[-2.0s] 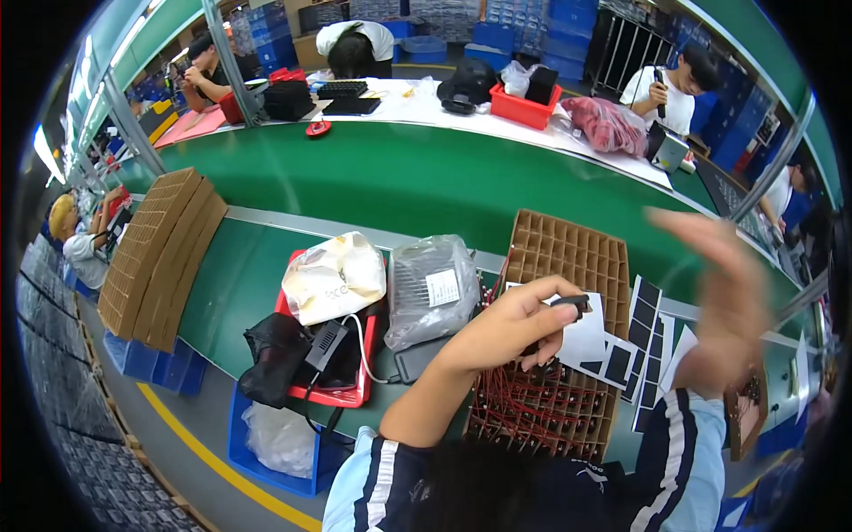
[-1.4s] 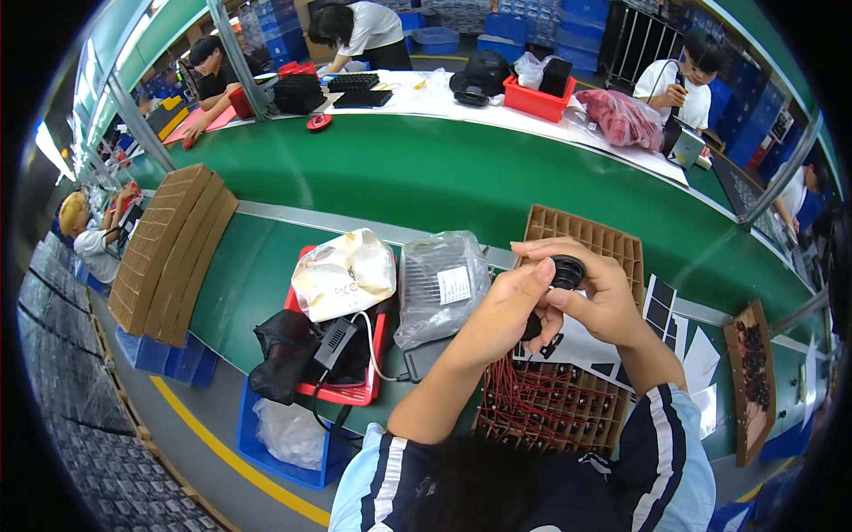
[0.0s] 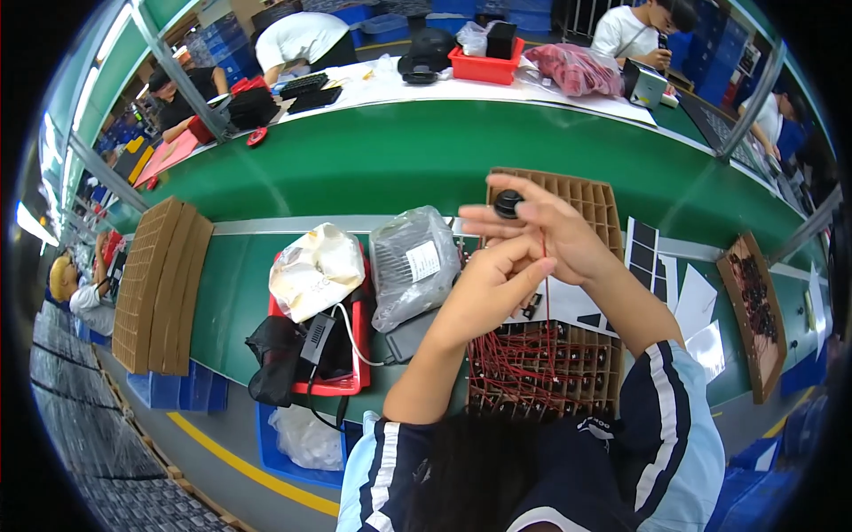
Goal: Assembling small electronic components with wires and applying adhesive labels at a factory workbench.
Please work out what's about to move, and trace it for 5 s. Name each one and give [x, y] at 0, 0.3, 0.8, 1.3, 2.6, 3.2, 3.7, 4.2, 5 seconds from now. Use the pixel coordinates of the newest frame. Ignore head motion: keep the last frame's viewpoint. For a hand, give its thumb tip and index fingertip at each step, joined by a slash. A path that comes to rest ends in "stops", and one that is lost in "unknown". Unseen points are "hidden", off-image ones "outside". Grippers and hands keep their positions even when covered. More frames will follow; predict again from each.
round black mini speaker with wires: [509, 203] [610, 222] hidden hidden hidden hidden hidden hidden hidden
round black mini speaker with wires: hidden hidden [536, 308] [545, 316] [553, 273] [548, 286] [552, 288] [543, 253] [554, 248]
round black mini speaker with wires: hidden hidden [508, 299] [527, 304] [532, 302] hidden hidden [514, 282] [538, 279]
left hand: [551, 266]/[544, 274] [535, 293]/[533, 291] [530, 262]/[530, 258] [541, 264]/[539, 261] [555, 254]/[570, 273] [556, 275]/[550, 284] [558, 275]/[553, 285] [537, 244]/[551, 233] [542, 233]/[553, 229]
right hand: [521, 201]/[490, 182] [608, 236]/[586, 204] [754, 280]/[773, 275] [543, 334]/[525, 320] [626, 327]/[635, 314] [625, 337]/[626, 333] [635, 333]/[637, 335] [600, 256]/[606, 225] [578, 252]/[572, 248]

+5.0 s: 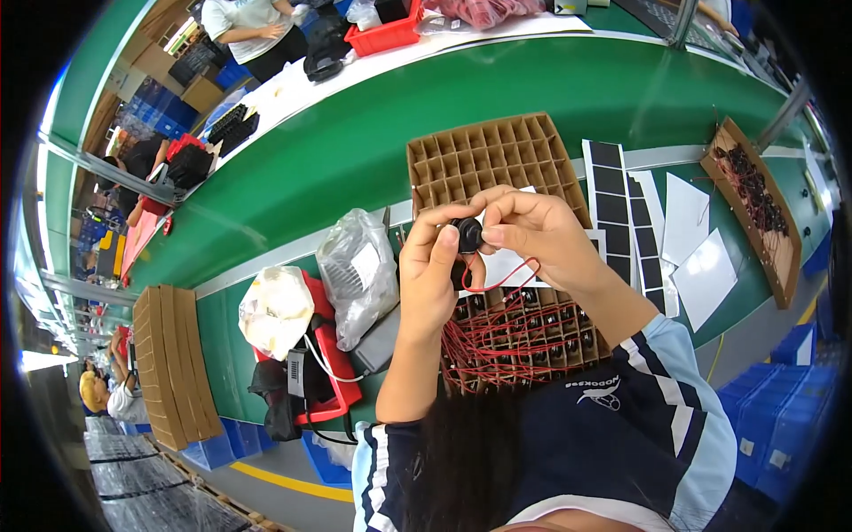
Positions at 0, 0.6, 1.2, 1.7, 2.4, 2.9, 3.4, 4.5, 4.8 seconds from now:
round black mini speaker with wires: [466, 234] [465, 264] [379, 253] hidden hidden hidden hidden [381, 240] [383, 227]
round black mini speaker with wires: [459, 274] hidden hidden hidden hidden hidden hidden [377, 293] [391, 280]
white backing sheet with black strips: [509, 259] [509, 259] [509, 259] [509, 259] [486, 244] [488, 247] [492, 238] [503, 236] [503, 236]
left hand: [444, 224]/[466, 208] [462, 267]/[469, 237] [362, 235]/[392, 251] [388, 244]/[391, 262] [431, 243]/[418, 256] [435, 236]/[428, 253] [445, 236]/[435, 253] [391, 252]/[386, 216] [401, 241]/[371, 210]
right hand: [495, 231]/[489, 227] [489, 269]/[487, 208] [479, 242]/[466, 227] [437, 249]/[427, 216] [439, 245]/[433, 222] [442, 257]/[441, 244] [532, 316]/[555, 301] [514, 266]/[510, 236] [517, 278]/[499, 257]

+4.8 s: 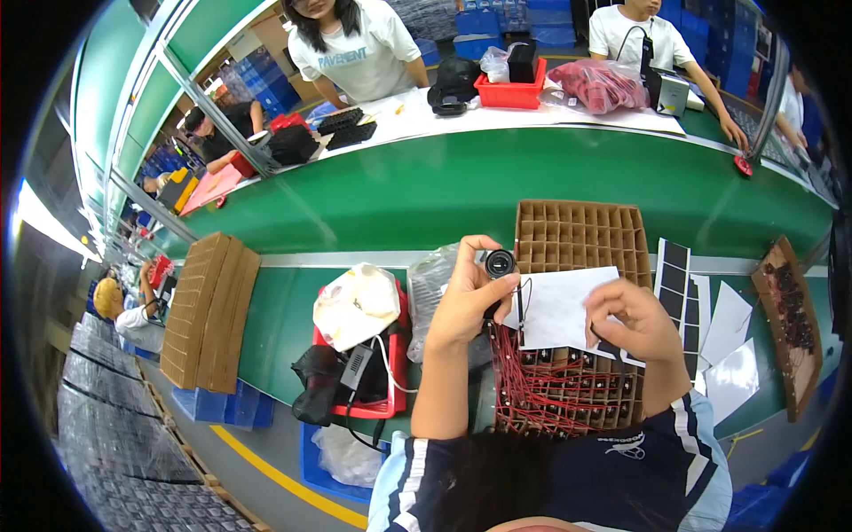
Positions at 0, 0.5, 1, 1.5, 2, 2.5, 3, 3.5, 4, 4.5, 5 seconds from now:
round black mini speaker with wires: [499, 263] [525, 287] [595, 344] [615, 391] [605, 332] [572, 304] [570, 299] [592, 301] [592, 279] [589, 285] [581, 262]
round black mini speaker with wires: [491, 309] [493, 326] [553, 404] [564, 441] [562, 381] hidden hidden hidden hidden [567, 321] [566, 299]
thin black adhesive strip: hidden hidden hidden hidden [634, 388] [582, 326] [581, 331] [602, 316] [604, 287] [599, 294] [592, 268]
left hand: [512, 279]/[492, 247] [520, 292]/[527, 271] [594, 376]/[593, 314] [613, 417]/[625, 364] [596, 359]/[605, 310] [560, 324]/[576, 277] [561, 313]/[568, 270] [586, 315]/[584, 276] [593, 296]/[584, 259] [581, 285]/[581, 266] [573, 258]/[575, 247]
right hand: [596, 331]/[587, 311] [609, 377]/[606, 373] [651, 453]/[646, 454] [645, 483]/[641, 477] [637, 391]/[634, 390] [590, 326]/[588, 317] [592, 336]/[588, 327] [612, 316]/[610, 311] [612, 290]/[613, 287] [609, 300]/[611, 294] [607, 270]/[603, 271]

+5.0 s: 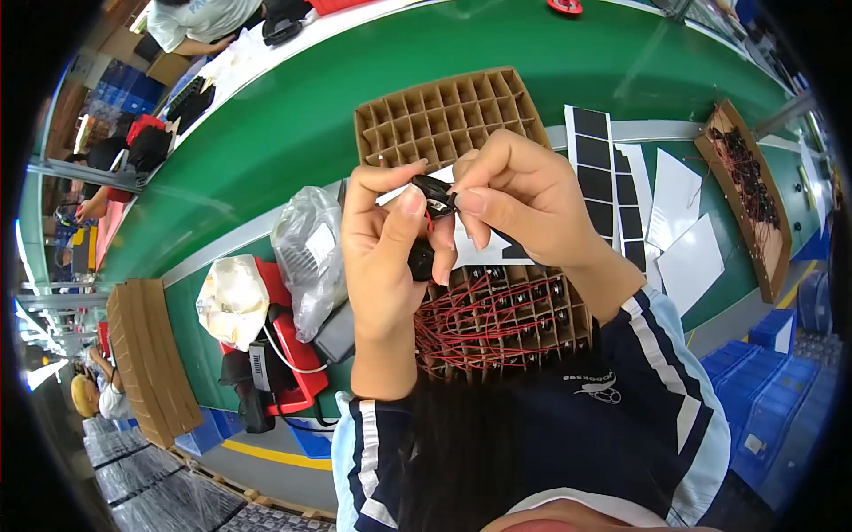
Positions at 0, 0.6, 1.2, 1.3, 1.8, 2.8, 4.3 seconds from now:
round black mini speaker with wires: [421, 259] [430, 255] [438, 251] [433, 251] [432, 250] [448, 247] [435, 248]
left hand: [414, 194]/[420, 171] [430, 196]/[420, 172] [429, 190]/[419, 172] [424, 187]/[415, 170] [410, 183]/[418, 169] [439, 190]/[426, 172] [424, 179]/[434, 178]
right hand: [476, 199]/[472, 199] [469, 198]/[473, 197] [466, 203]/[471, 177] [465, 204]/[476, 192] [465, 196]/[473, 197] [468, 195]/[490, 189] [458, 223]/[458, 170]

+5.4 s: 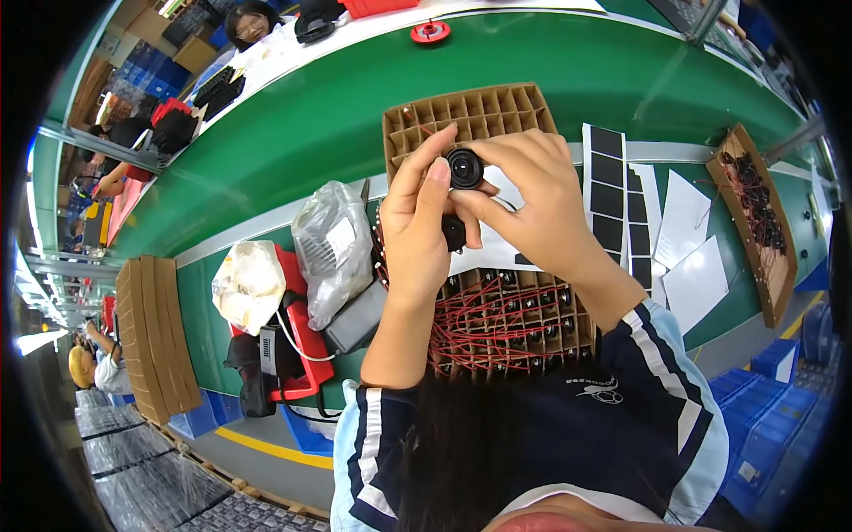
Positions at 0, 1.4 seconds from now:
left hand: [435, 162]/[455, 134] [419, 161]/[431, 156]
right hand: [469, 198]/[480, 151] [468, 195]/[483, 184]

